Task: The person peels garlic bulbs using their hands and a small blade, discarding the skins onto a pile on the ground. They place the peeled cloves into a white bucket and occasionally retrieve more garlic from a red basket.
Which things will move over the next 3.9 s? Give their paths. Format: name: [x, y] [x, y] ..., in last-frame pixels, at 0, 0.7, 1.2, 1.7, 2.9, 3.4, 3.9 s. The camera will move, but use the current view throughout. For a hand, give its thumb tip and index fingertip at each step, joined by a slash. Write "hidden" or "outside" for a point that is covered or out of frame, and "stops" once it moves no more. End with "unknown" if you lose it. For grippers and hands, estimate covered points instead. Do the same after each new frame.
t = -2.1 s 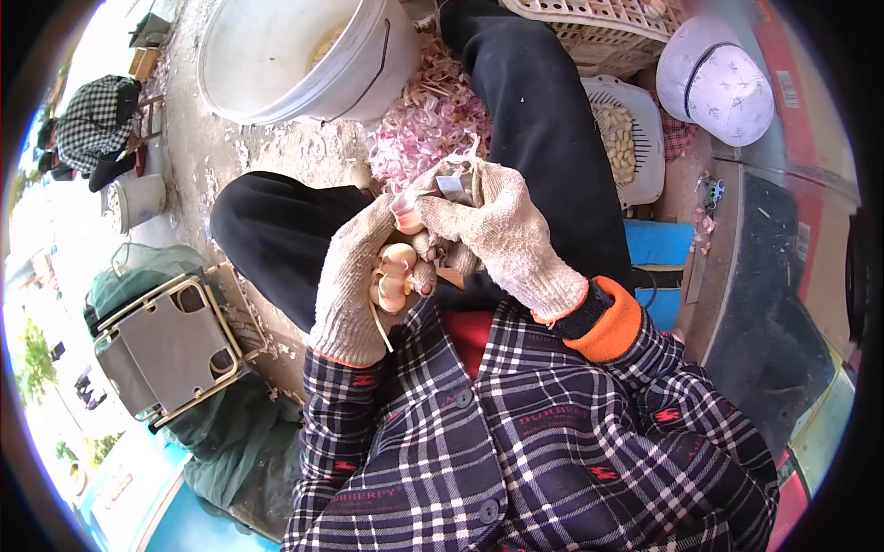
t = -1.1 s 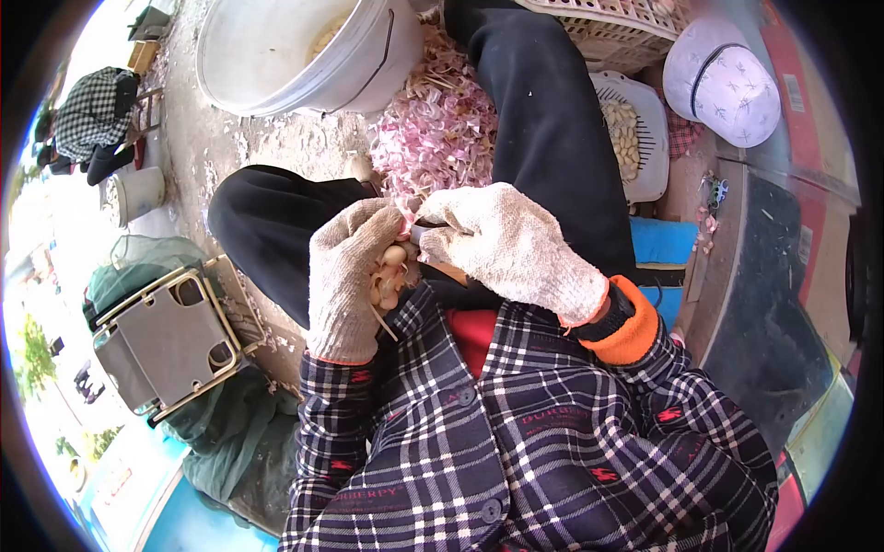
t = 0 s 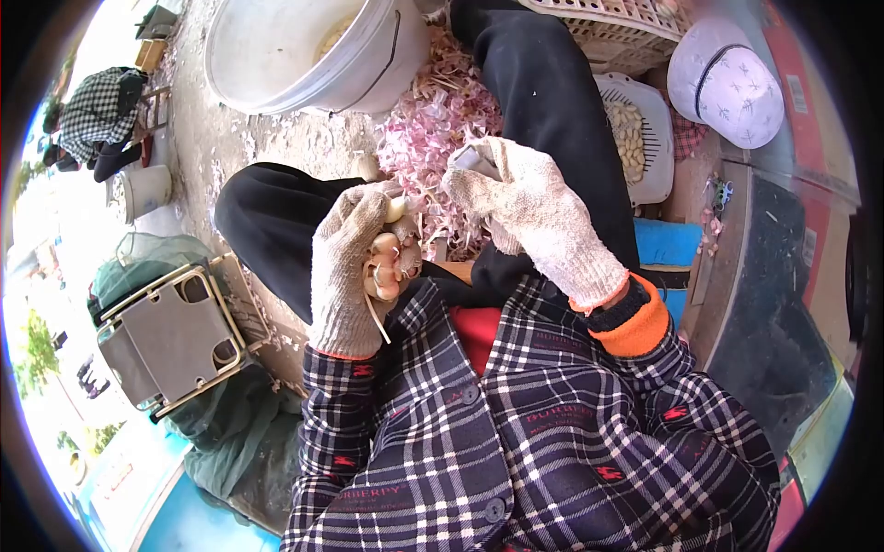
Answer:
garlic bulb with thin stem: [384, 268] [417, 264] [405, 274] [420, 248] [457, 183] [551, 156] [441, 223]
small metal blade: [467, 160] [464, 175] [483, 164] [562, 116] [531, 119] [510, 139] [485, 164]
garlic clove: [395, 208] [424, 204] [430, 192] [430, 171] [476, 102] hidden hidden
left hand: [371, 189]/[396, 184] [409, 187]/[429, 186] [408, 200]/[434, 186] [423, 171]/[439, 151] [468, 84]/[479, 79] [564, 45]/[557, 59] [426, 111]/[410, 90]
right hand: [450, 181]/[458, 187] [430, 193]/[444, 199] [457, 192]/[455, 195] [540, 120]/[519, 132] [492, 137]/[492, 145] [487, 173]/[486, 150] [447, 177]/[453, 152]

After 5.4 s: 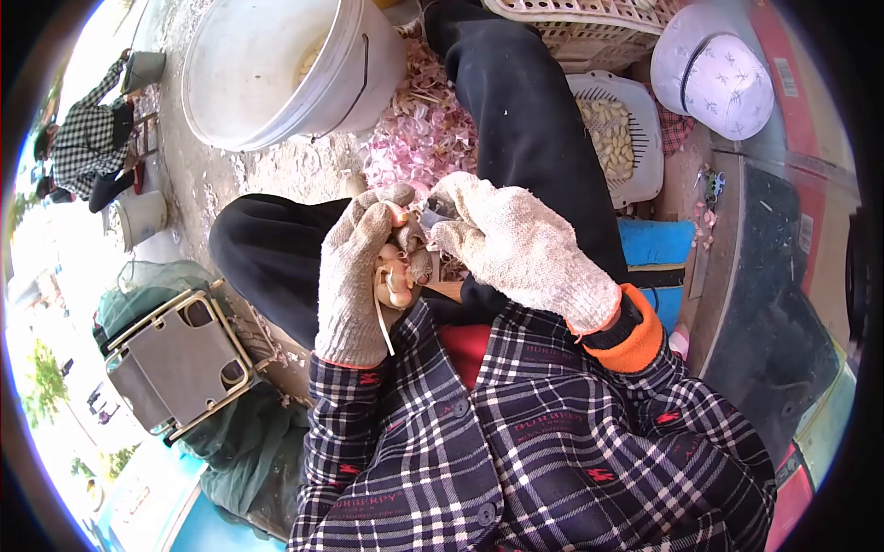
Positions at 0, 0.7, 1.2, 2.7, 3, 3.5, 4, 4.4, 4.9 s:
garlic bulb with thin stem: [394, 279] [408, 289] [412, 304] hidden [382, 314] [410, 306] [415, 300] [406, 311] [417, 261]
small metal blade: [434, 218] [438, 228] [440, 229] [434, 249] [466, 204] [462, 201] [479, 196] [489, 194] [461, 199]
garlic clove: [396, 215] [416, 226] [416, 224] [412, 250] [396, 246] [419, 246] [427, 232] [426, 245] [429, 197]
left hand: [384, 209]/[405, 208] [409, 213]/[427, 211] [426, 224]/[425, 210] [422, 270]/[419, 237] [383, 247]/[409, 224] [409, 237]/[421, 222] [405, 222]/[434, 210] [404, 244]/[424, 220] [415, 158]/[452, 139]
right hand: [441, 229]/[439, 202] [434, 239]/[440, 239] [431, 249]/[432, 246] [432, 261]/[437, 252] [451, 232]/[457, 242] [434, 240]/[442, 238] [443, 223]/[442, 220] [452, 222]/[455, 222] [450, 228]/[460, 228]

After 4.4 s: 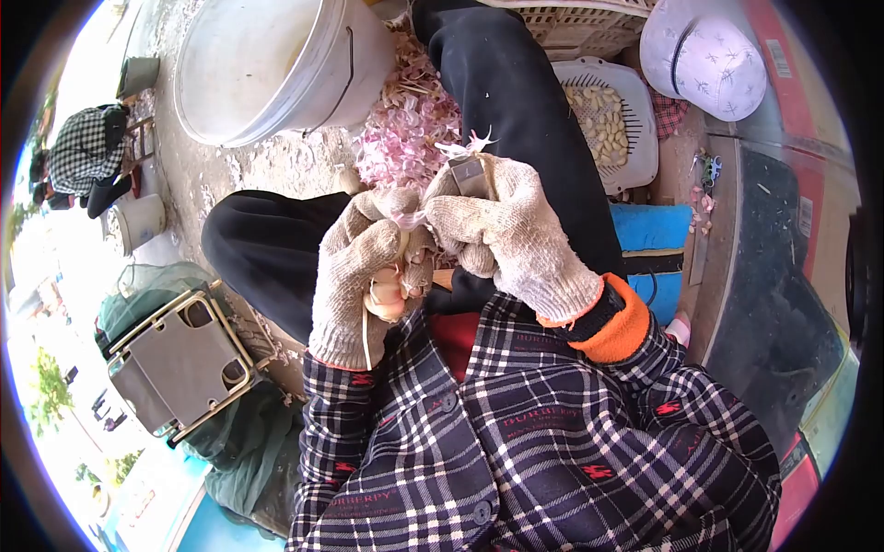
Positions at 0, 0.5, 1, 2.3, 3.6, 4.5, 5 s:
garlic bulb with thin stem: [385, 294] [392, 241] [411, 203] [398, 205] [412, 226] [380, 259] [379, 262]
small metal blade: [467, 172] [443, 182] [459, 160] [435, 198] [472, 167] [428, 196] [415, 225]
garlic clove: [405, 226] [403, 176] hidden hidden hidden hidden hidden
left hand: [380, 225]/[403, 203] [385, 137]/[427, 120] [384, 82]/[419, 84] [371, 180]/[380, 162] [391, 188]/[403, 195] [369, 212]/[396, 214] [370, 211]/[394, 213]
right hand: [429, 202]/[434, 203] [432, 211]/[443, 212] [437, 179]/[436, 181] [398, 215]/[417, 189] [427, 170]/[420, 181] [421, 212]/[430, 178] [419, 238]/[423, 213]

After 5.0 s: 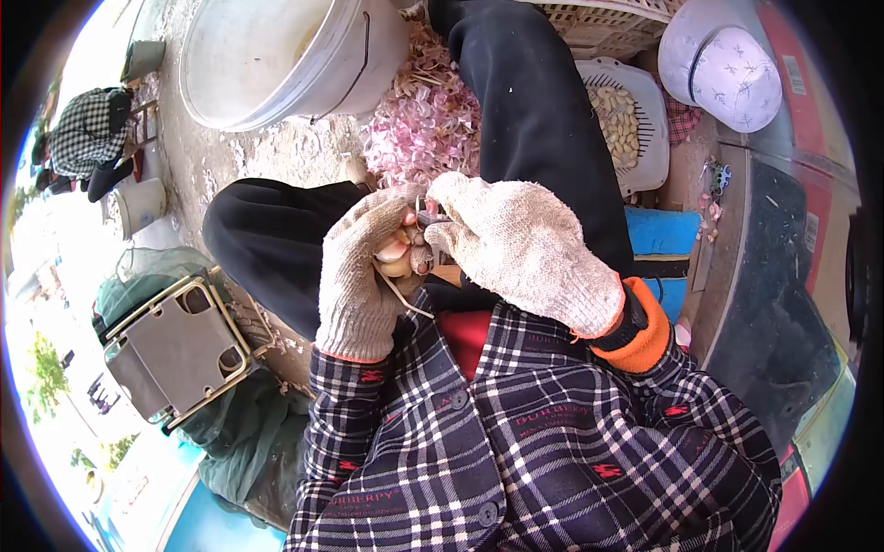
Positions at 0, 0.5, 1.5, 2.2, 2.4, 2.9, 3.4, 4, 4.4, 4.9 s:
garlic bulb with thin stem: [394, 255] [398, 268] [385, 266] [395, 286] [398, 291] [419, 275] [386, 261] [466, 191] [408, 214] [427, 211]
small metal blade: [432, 218] [431, 240] [454, 207] [445, 250] [446, 244] [446, 231] [477, 209] [464, 201] [457, 196] [477, 169]
garlic clove: [409, 217] [416, 228] [398, 220] [426, 254] [423, 250] [413, 234] [403, 217] hidden hidden hidden
left hand: [387, 201]/[411, 205] [410, 218]/[417, 209] [385, 222]/[401, 198] [415, 243]/[420, 218] [410, 247]/[431, 220] [428, 217]/[428, 199] [384, 190]/[419, 181] [432, 110]/[458, 93] [366, 156]/[396, 137] [398, 178]/[420, 165]
right hand: [436, 232]/[441, 206] [438, 254]/[438, 226] [448, 215]/[452, 211] [442, 255]/[446, 245] [436, 255]/[443, 258] [441, 245]/[447, 239] [477, 219]/[482, 227] [467, 212]/[481, 191] [428, 227]/[447, 203] [442, 200]/[451, 191]

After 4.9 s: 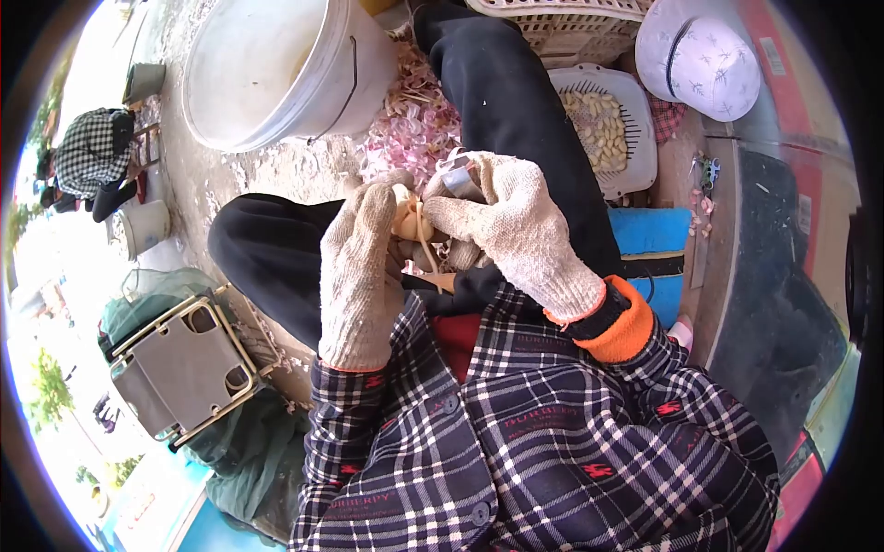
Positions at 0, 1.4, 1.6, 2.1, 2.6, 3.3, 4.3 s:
garlic bulb with thin stem: [412, 219] [393, 262] [403, 269] [395, 273] [387, 278] stops
small metal blade: [456, 178] [433, 199] [422, 206] [422, 190] [421, 224] [414, 242] [427, 222]
garlic clove: hidden [400, 211] [412, 215] [411, 221] [400, 228] [398, 237] [397, 228]
left hand: [382, 189]/[404, 178] [379, 207]/[409, 186] [399, 212]/[412, 190] [414, 220]/[408, 202] [388, 233]/[404, 232] [383, 220]/[399, 219] [380, 219]/[402, 214]
right hand: [424, 208]/[434, 200] [428, 206]/[440, 195] [423, 218]/[432, 200] [420, 210]/[421, 174] [428, 239]/[422, 206] [420, 255]/[418, 226] [432, 230]/[428, 220]

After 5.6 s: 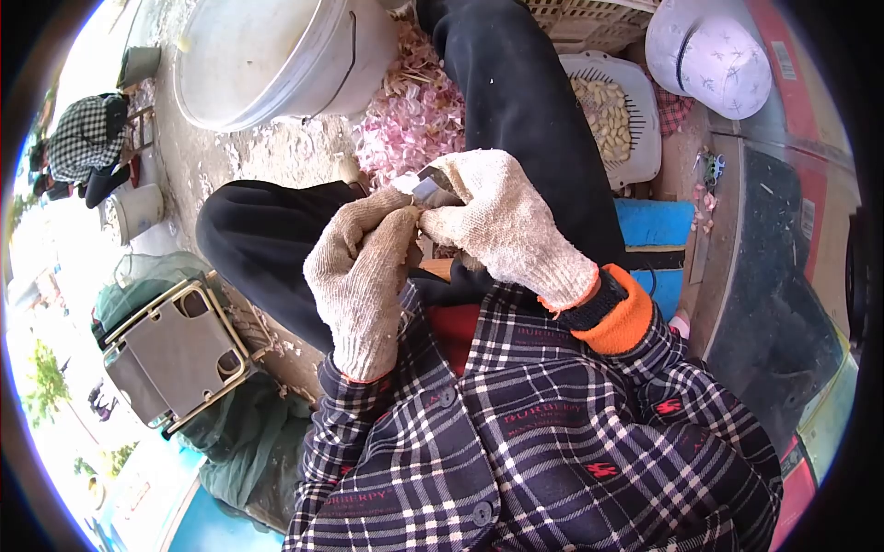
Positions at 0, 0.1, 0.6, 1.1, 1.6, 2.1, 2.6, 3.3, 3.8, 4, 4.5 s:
garlic bulb with thin stem: hidden hidden [397, 269] [382, 263] [373, 265] [383, 270] [380, 271] [429, 245] [427, 212] [379, 223] [385, 184]
small metal blade: [427, 189] [430, 189] [450, 177] [455, 173] [415, 217] [411, 233] [420, 222] [443, 189] [461, 162] [469, 150] [416, 175]
garlic clove: [414, 210] [418, 212] [410, 213] [393, 210] [388, 218] [396, 227] [403, 228] [454, 188] hidden hidden hidden
left hand: [402, 209]/[400, 196] [401, 211]/[402, 199] [396, 206]/[412, 193] [373, 197]/[402, 192] [362, 206]/[395, 200] [376, 204]/[397, 216] [394, 207]/[401, 219] [458, 177]/[465, 153] [359, 99]/[440, 113] [304, 155]/[389, 142] [352, 182]/[371, 154]
right hand: [425, 215]/[434, 207] [425, 217]/[440, 209] [429, 218]/[430, 199] [434, 223]/[428, 207] [425, 239]/[418, 205] [429, 244]/[418, 231] [420, 234]/[418, 232] [445, 182]/[440, 193] [439, 160]/[427, 169] [431, 174]/[432, 164] [389, 197]/[405, 190]

